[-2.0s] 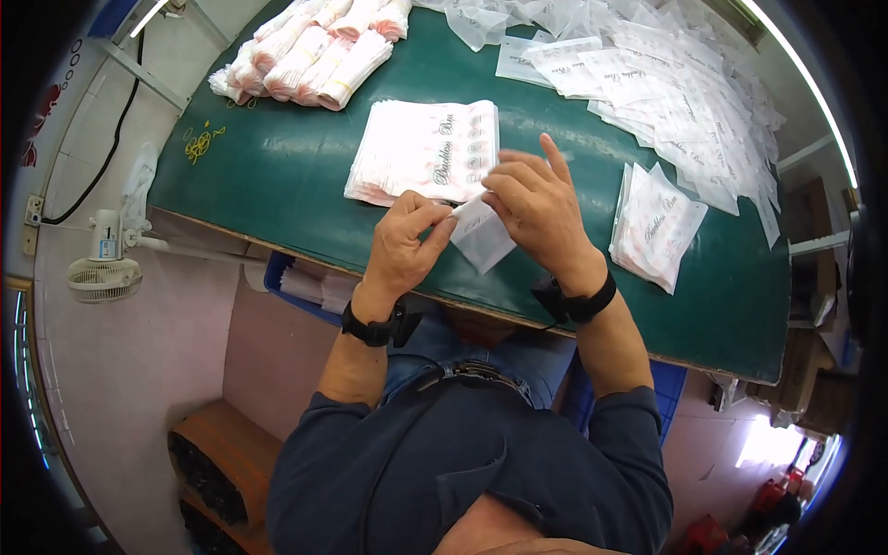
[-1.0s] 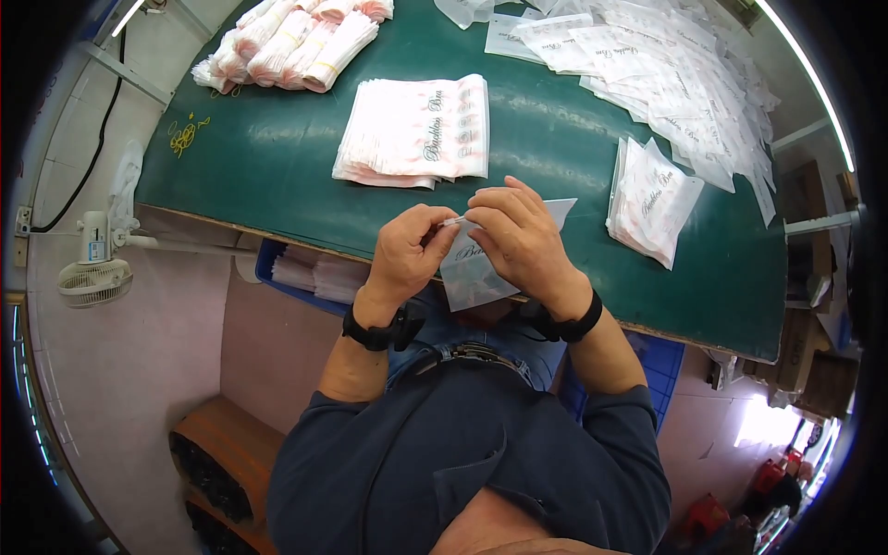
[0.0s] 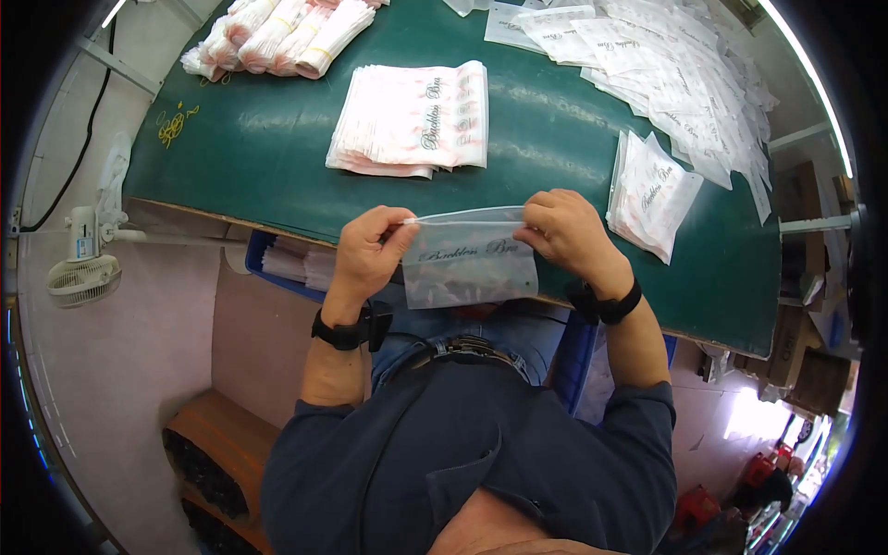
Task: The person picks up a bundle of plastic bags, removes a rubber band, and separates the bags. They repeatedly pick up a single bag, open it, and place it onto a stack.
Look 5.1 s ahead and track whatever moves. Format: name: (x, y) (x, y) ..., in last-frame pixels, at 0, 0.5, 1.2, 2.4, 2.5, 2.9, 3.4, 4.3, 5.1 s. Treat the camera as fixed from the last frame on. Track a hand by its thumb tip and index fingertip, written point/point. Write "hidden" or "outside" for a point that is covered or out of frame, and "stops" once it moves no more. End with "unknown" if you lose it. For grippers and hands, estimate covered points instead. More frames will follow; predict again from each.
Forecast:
frosted printed plastic zip bag: (470, 258) (489, 271) (505, 286) (539, 213) (603, 192) (665, 190) (659, 196) (652, 191) (652, 188)
left hand: (420, 226)/(416, 216) (462, 242)/(463, 231) (496, 336)/(515, 318) (491, 201)/(487, 174) (535, 193)/(531, 164) (625, 177)/(619, 159) (631, 212)/(636, 184) (629, 229)/(640, 202) (603, 248)/(618, 218)
right hand: (516, 231)/(528, 222) (492, 232)/(494, 218) (467, 227)/(476, 221) (569, 244)/(568, 246) (639, 220)/(627, 231) (691, 202)/(680, 200) (681, 205)/(682, 209) (676, 208)/(685, 206) (633, 209)/(632, 187)

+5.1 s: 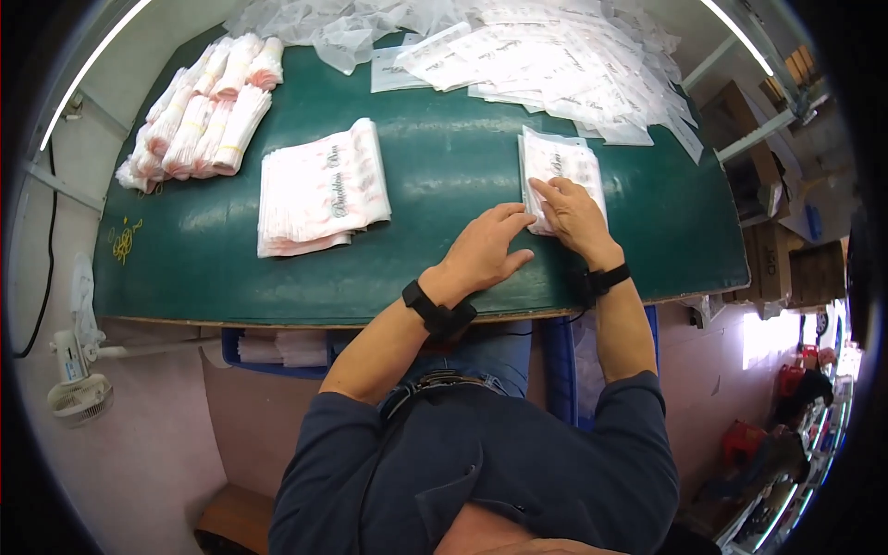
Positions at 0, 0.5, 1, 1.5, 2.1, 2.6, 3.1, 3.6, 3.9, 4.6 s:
frosted printed plastic zip bag: (337, 180) (337, 180) (347, 181) (388, 266) (415, 271) (401, 290) (412, 308) (434, 334) (437, 351) (405, 285)
left hand: (524, 254)/(530, 221) (321, 226)/(302, 206) (311, 225)/(297, 211) (348, 247)/(343, 241) (370, 265)/(366, 261) (362, 279)/(357, 274) (396, 290)/(400, 268) (421, 378)/(437, 369) (436, 395)/(462, 375) (364, 272)/(385, 237)
right hand: (547, 206)/(541, 185) (379, 199)/(397, 177) (369, 221)/(381, 199) (380, 234)/(375, 225) (393, 266)/(385, 255) (416, 264)/(417, 255) (435, 282)/(442, 271) (398, 284)/(414, 275) (388, 309)/(407, 299) (426, 312)/(423, 303)

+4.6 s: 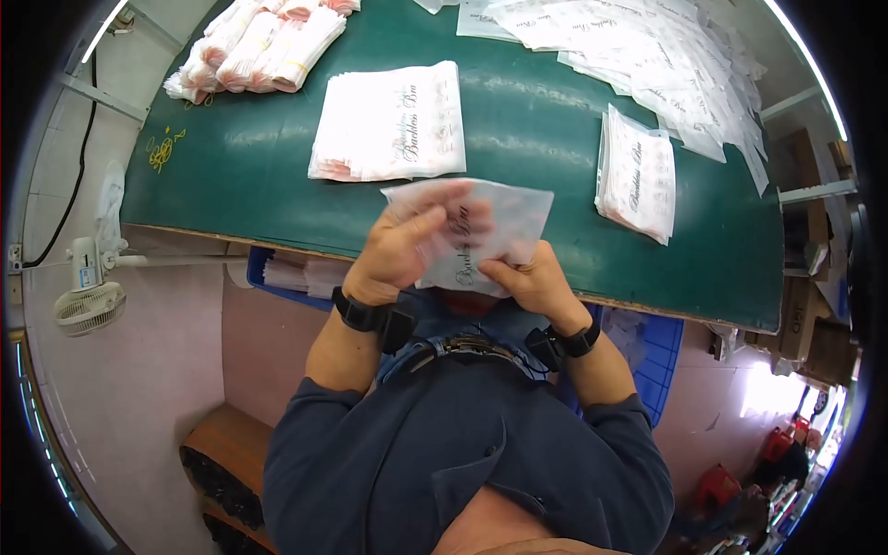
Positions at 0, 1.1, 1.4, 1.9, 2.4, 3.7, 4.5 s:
frosted printed plastic zip bag: (468, 234) (651, 172) (646, 177) stops
frosted printed plastic zip bag: (411, 121) (411, 121) (411, 121) (411, 121) (408, 122) (480, 253) (494, 259)
left hand: (431, 211)/(460, 179) (635, 197)/(634, 158) (597, 220)/(601, 187) (389, 173)/(376, 152) (377, 175)/(362, 153) (452, 228)/(447, 220) (459, 232)/(454, 223)
right hand: (481, 269)/(480, 258) (676, 194)/(675, 206) (668, 206)/(688, 200) (476, 145)/(491, 132) (441, 144)/(453, 143) (499, 220)/(504, 215) (479, 237)/(476, 224)

